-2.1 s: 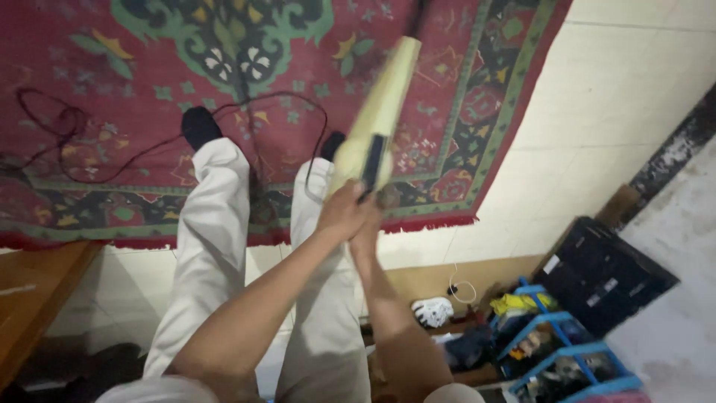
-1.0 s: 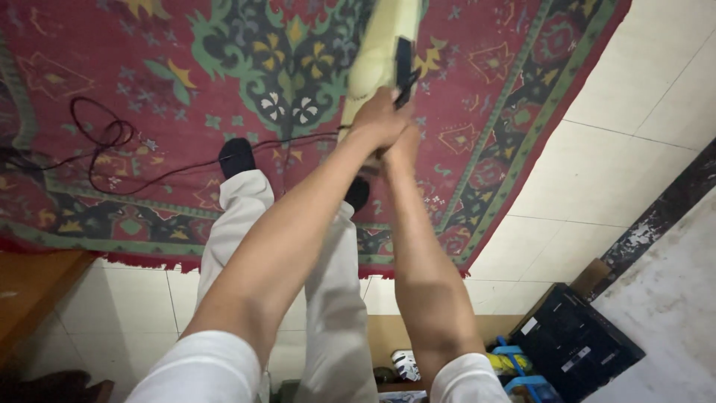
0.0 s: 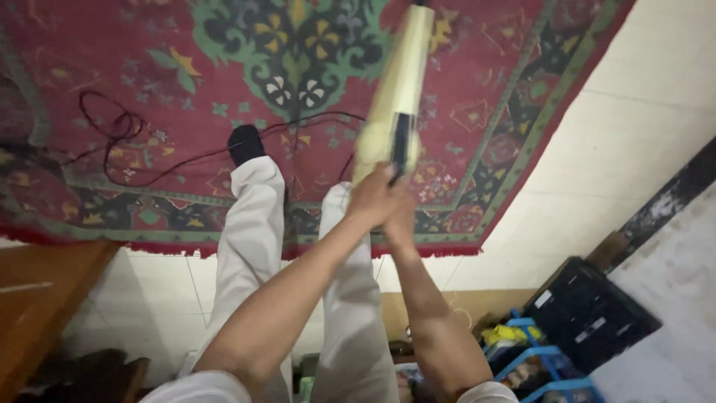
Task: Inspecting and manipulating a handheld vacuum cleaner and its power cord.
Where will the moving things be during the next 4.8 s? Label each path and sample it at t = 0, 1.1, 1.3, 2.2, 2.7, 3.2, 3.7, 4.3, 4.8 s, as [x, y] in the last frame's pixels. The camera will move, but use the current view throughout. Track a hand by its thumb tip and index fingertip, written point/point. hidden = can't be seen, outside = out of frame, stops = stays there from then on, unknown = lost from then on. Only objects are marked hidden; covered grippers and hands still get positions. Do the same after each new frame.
cream handheld vacuum cleaner: [394, 112] [421, 202] [481, 219] [464, 220] [358, 179] [316, 156] [357, 141] [358, 131] [413, 129]
black power cord: [190, 159] [275, 204] [279, 209] [253, 206] [198, 180] [177, 181] [178, 176] [179, 175] [196, 177]
left hand: [404, 179]/[388, 173] [439, 265]/[423, 258] [483, 268]/[466, 255] [463, 272]/[444, 262] [386, 238]/[370, 232] [347, 216]/[336, 216] [366, 199]/[357, 201] [367, 185]/[359, 187] [429, 174]/[411, 175]
right hand: [389, 181]/[388, 185] [429, 266]/[420, 267] [465, 258]/[454, 261] [445, 268]/[440, 271] [370, 239]/[369, 240] [346, 218]/[334, 225] [358, 206]/[349, 215] [363, 189]/[349, 201] [416, 180]/[404, 179]

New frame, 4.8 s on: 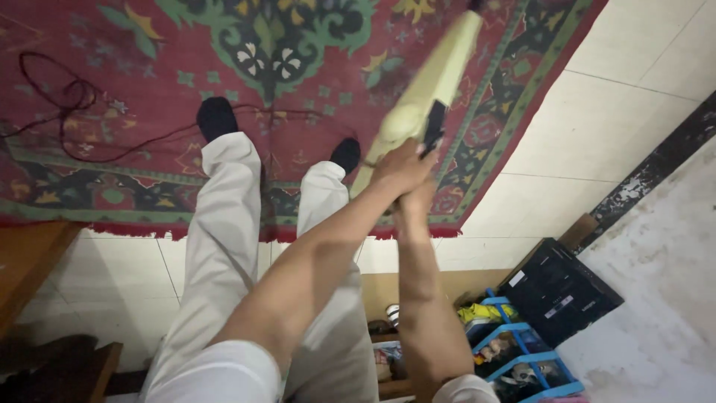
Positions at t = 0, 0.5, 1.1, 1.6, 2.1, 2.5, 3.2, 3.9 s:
cream handheld vacuum cleaner: [423, 101] [276, 90] [231, 71] [185, 54] [208, 22] [326, 7] outside [444, 79]
black power cord: [168, 135] [140, 145] [77, 148] [61, 130] [103, 129] [124, 123] [151, 123] [145, 131]
left hand: [437, 153]/[416, 152] [298, 152]/[279, 146] [258, 141]/[252, 140] [229, 118]/[227, 114] [239, 70]/[239, 74] [369, 56]/[346, 56] [419, 29]/[392, 31] [456, 136]/[436, 124]
right hand: [419, 157]/[406, 156] [289, 166]/[287, 165] [249, 154]/[253, 158] [236, 129]/[231, 138] [241, 98]/[248, 97] [357, 74]/[340, 81] [388, 52]/[381, 56] [433, 130]/[425, 123]

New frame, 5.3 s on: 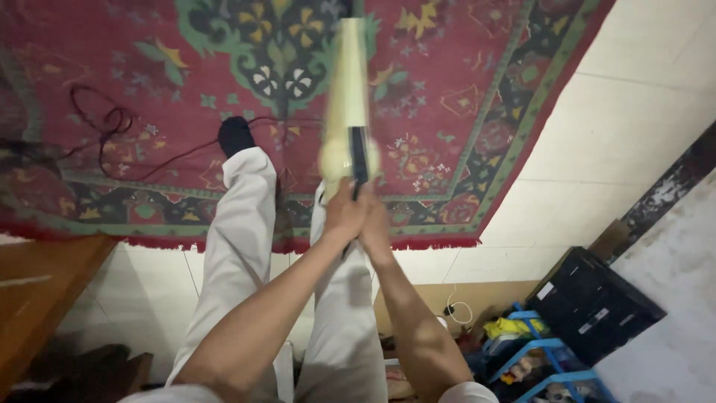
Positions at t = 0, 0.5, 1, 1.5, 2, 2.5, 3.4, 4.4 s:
cream handheld vacuum cleaner: [348, 123] [461, 118] [365, 137] [473, 149] [341, 129] [337, 123] [384, 166] [405, 163]
black power cord: [185, 153] [209, 157] [231, 163] [220, 169] [191, 177] [120, 156] [169, 205] [392, 258]
left hand: [370, 187]/[356, 187] [486, 168]/[460, 162] [379, 195]/[367, 192] [482, 198]/[463, 190] [356, 190]/[345, 186] [365, 188]/[353, 189] [368, 258]/[359, 221] [360, 272]/[348, 252]
right hand: [361, 193]/[351, 198] [457, 171]/[453, 171] [375, 201]/[368, 201] [473, 195]/[463, 193] [357, 189]/[346, 196] [367, 181]/[354, 188] [391, 160]/[378, 169] [419, 159]/[435, 147]

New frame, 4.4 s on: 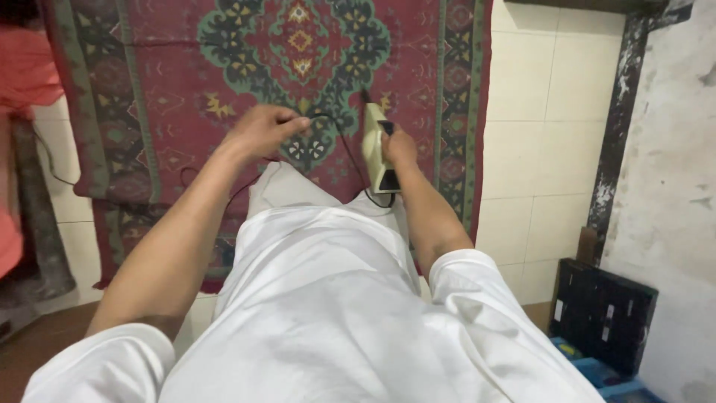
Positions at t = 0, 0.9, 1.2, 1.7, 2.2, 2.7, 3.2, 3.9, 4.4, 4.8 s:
cream handheld vacuum cleaner: [376, 143] [371, 132] [395, 122] [396, 117] [343, 84] [241, 53] [259, 21] [174, 26] outside [122, 8]
black power cord: [333, 123] [339, 116] [344, 121] [323, 116] [246, 46] [202, 44] [163, 52] [104, 65] [95, 2] [56, 34]
left hand: [309, 126]/[307, 132] [310, 124]/[310, 127] [313, 126]/[310, 127] [302, 116]/[299, 116] [215, 66]/[235, 78] [187, 77]/[212, 90] [153, 89]/[183, 97] [119, 98]/[151, 102] [176, 58]/[178, 72] [146, 44]/[154, 66]
right hand: [383, 133]/[394, 127] [380, 122]/[390, 115] [406, 110]/[417, 103] [407, 118]/[421, 113] [367, 69]/[368, 76] [256, 39]/[272, 63] [270, 15]/[276, 47] [179, 52]/[199, 78] [180, 57]/[192, 71] [158, 62]/[162, 69]

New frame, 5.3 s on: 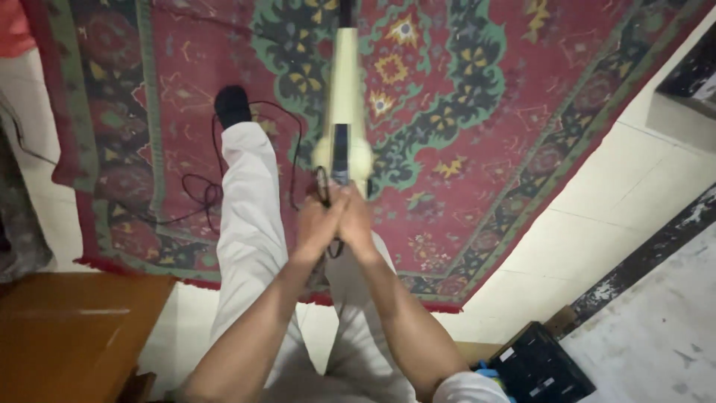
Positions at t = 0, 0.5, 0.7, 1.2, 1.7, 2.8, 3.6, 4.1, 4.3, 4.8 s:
cream handheld vacuum cleaner: [343, 123] [375, 167] [362, 168] [344, 218] [378, 242] [396, 266] [496, 268] [514, 262] [505, 267] [524, 267]
black power cord: [280, 109] [262, 141] [263, 161] [260, 244] [361, 253] [344, 336] [486, 369] [542, 348] [529, 347] [523, 364]
left hand: [346, 191]/[332, 197] [374, 212]/[365, 215] [349, 215]/[343, 208] [345, 270]/[331, 247] [337, 270]/[328, 271] [310, 357]/[312, 343] [451, 371]/[450, 354] [514, 344]/[507, 332] [505, 351]/[497, 336] [492, 362]/[487, 346]
right hand: [335, 181]/[342, 188] [372, 202]/[362, 206] [359, 202]/[360, 208] [341, 223]/[334, 223] [393, 247]/[408, 230] [409, 262]/[422, 250] [517, 267]/[526, 252] [528, 258]/[540, 250] [516, 267]/[528, 255] [541, 262]/[549, 255]

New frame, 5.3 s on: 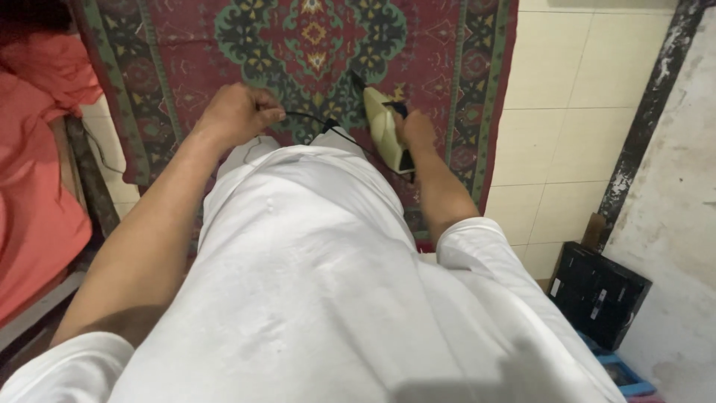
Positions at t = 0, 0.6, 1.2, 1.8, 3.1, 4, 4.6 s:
cream handheld vacuum cleaner: [384, 127] [387, 121] [382, 129] [357, 116] [358, 113] [346, 113] [330, 127]
black power cord: [315, 119] [332, 99] [295, 122] [300, 92] [284, 90] [283, 99] [293, 99]
left hand: [279, 115]/[277, 109] [278, 93]/[273, 89] [256, 119]/[253, 113] [248, 89]/[247, 88] [237, 94]/[235, 91] [243, 103]/[242, 100] [257, 102]/[254, 97]
right hand: [396, 114]/[409, 118] [389, 99]/[402, 100] [380, 109]/[402, 105] [370, 101]/[383, 100] [376, 102]/[380, 101] [366, 107]/[377, 98] [345, 122]/[354, 113]

